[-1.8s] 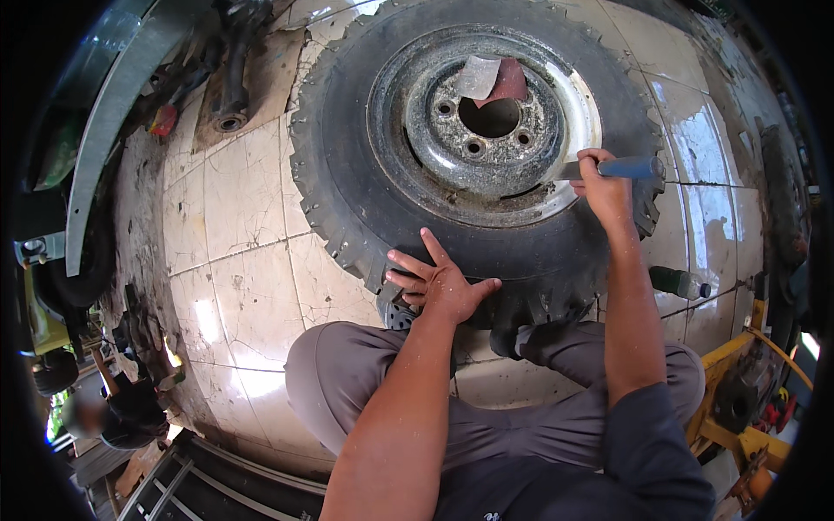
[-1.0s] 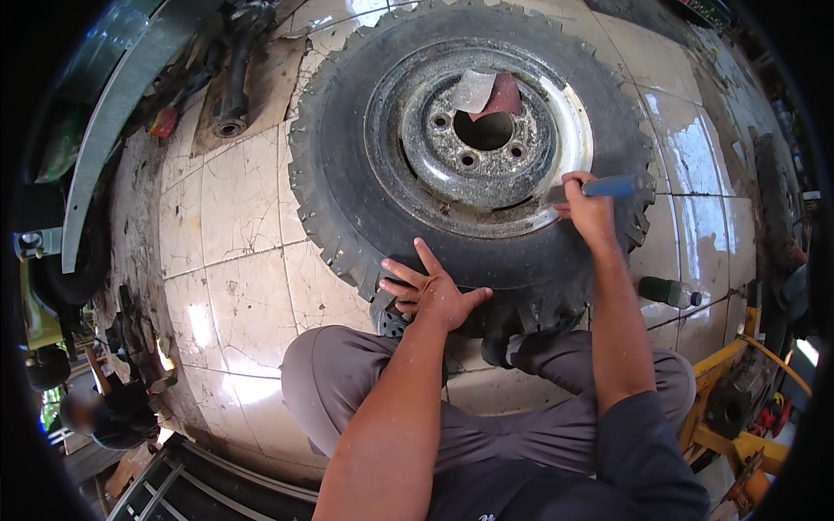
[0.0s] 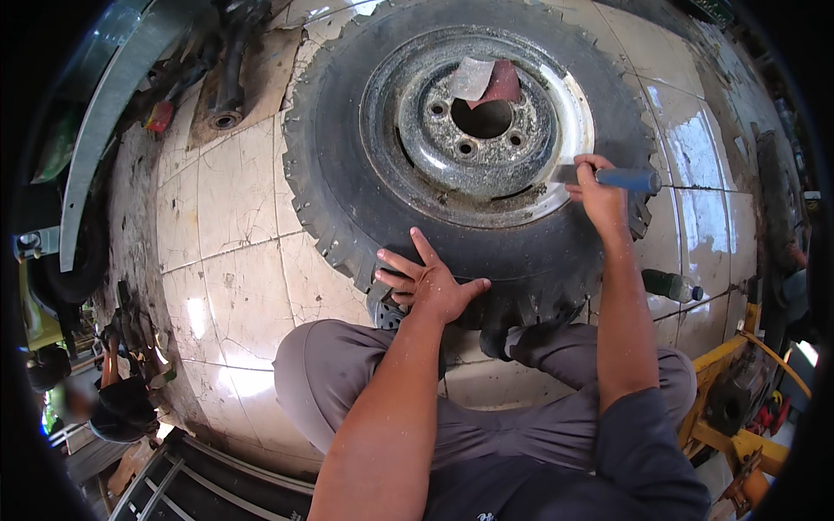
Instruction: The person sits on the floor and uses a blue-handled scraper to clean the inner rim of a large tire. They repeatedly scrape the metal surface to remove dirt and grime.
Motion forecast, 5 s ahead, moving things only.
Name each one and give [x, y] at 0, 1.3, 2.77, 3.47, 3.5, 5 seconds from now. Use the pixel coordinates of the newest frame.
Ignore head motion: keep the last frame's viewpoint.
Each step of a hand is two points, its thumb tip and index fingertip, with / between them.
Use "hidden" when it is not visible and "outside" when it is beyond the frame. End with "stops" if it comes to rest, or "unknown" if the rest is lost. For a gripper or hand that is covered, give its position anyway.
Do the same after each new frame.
blue-handled scraper: [603, 177] [594, 179] [590, 176] [571, 151] [566, 151] [550, 138]
right hand: [576, 170]/[571, 167] [572, 173]/[568, 174] [569, 169]/[569, 168] [550, 158]/[560, 162] [547, 158]/[558, 163] [530, 152]/[547, 150]

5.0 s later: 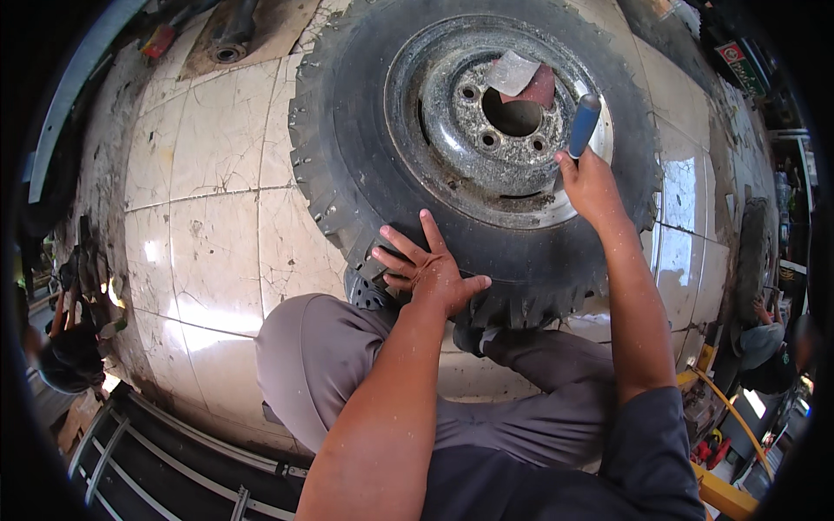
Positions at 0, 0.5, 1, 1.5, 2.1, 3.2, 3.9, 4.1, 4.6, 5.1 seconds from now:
blue-handled scraper: [575, 152] [564, 157] [579, 182] [588, 194] [585, 203] [584, 210] [581, 214] [600, 209] [582, 218] [601, 210]
right hand: [553, 160]/[567, 162] [551, 165]/[563, 165] [567, 180]/[574, 183] [574, 186]/[578, 186] [569, 196]/[573, 197] [569, 201]/[571, 202] [569, 204]/[570, 205] [574, 203]/[575, 203] [568, 205]/[569, 206] [575, 203]/[575, 204]

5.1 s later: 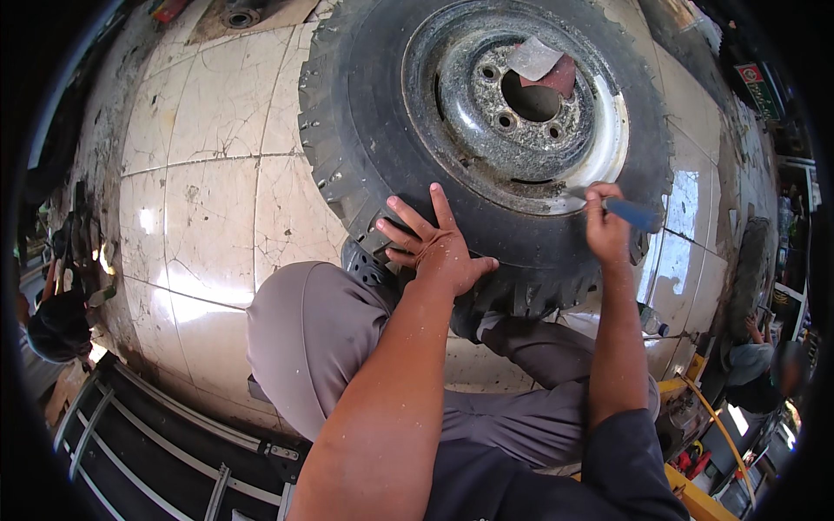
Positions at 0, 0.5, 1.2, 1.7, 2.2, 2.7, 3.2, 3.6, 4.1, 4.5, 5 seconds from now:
blue-handled scraper: [611, 204] [609, 183] [592, 160] [594, 198] [600, 161] [603, 169] [617, 185] [618, 195] [624, 201] [628, 189] [627, 196]
right hand: [585, 195]/[585, 196] [584, 178]/[587, 180] [572, 161]/[575, 164] [578, 187]/[573, 189] [577, 163]/[574, 170] [582, 164]/[580, 171] [601, 175]/[597, 181] [600, 183]/[596, 187] [602, 188]/[597, 189] [606, 180]/[606, 178] [601, 183]/[599, 178]

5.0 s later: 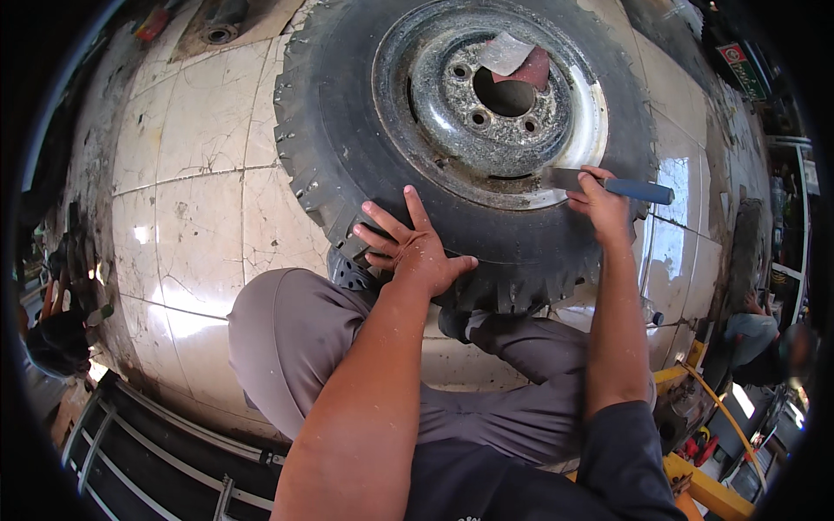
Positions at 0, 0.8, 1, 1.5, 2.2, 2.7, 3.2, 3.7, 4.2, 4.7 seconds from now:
blue-handled scraper: [610, 186] [590, 214] [597, 194] [589, 195] [593, 200] [594, 194] [610, 200] [599, 183] [558, 127] [558, 140]
right hand: [582, 174]/[581, 169] [572, 188]/[566, 183] [574, 179]/[568, 178] [571, 180]/[564, 180] [576, 184]/[570, 178] [578, 180]/[572, 172] [585, 183]/[580, 172] [577, 174]/[573, 167] [537, 128]/[554, 145] [540, 134]/[553, 150]

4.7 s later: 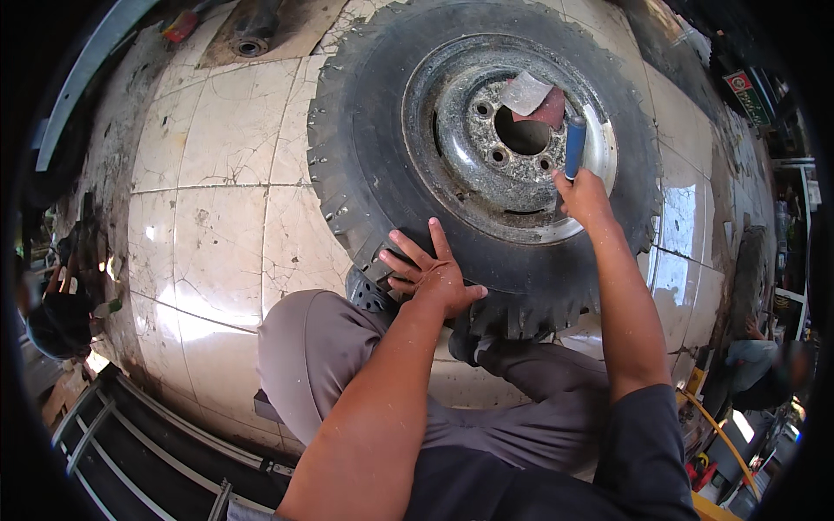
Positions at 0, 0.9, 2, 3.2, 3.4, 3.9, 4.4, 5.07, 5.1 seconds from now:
blue-handled scraper: [571, 172] [581, 173] [580, 168] [582, 177] [580, 178] [582, 190] [600, 182] [613, 205] [613, 206]
right hand: [554, 167]/[566, 181] [562, 167]/[574, 189] [560, 166]/[568, 185] [559, 173]/[568, 193] [564, 168]/[573, 188] [565, 180]/[574, 198] [569, 179]/[572, 194] [585, 200]/[587, 201] [586, 200]/[588, 202]

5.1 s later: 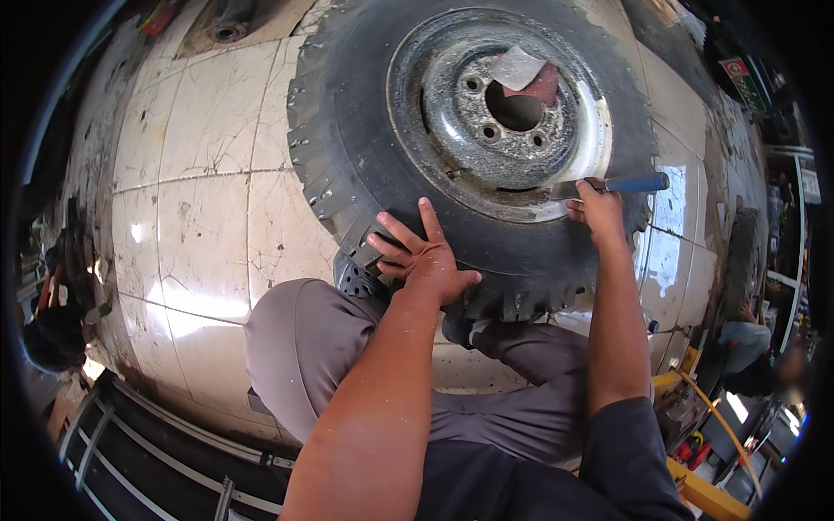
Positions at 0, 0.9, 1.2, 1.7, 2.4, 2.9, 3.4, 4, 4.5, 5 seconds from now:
blue-handled scraper: [609, 186] [604, 177] [600, 193] [582, 239] [614, 235] [588, 257] [599, 255] [591, 253] [585, 259] [585, 234]
left hand: [475, 277]/[416, 204] [469, 277]/[407, 200] [468, 276]/[406, 200] [467, 264]/[408, 191] [466, 227]/[419, 191] [449, 222]/[420, 195] [461, 237]/[421, 197] [483, 286]/[434, 215] unknown
right hand: [582, 179]/[583, 181] [580, 173]/[575, 181] [580, 183]/[574, 177] [578, 226]/[580, 218] [613, 233]/[615, 226] [585, 254]/[591, 248] [591, 249]/[591, 242] [585, 244]/[584, 238] [579, 249]/[581, 243] [586, 229]/[587, 222]

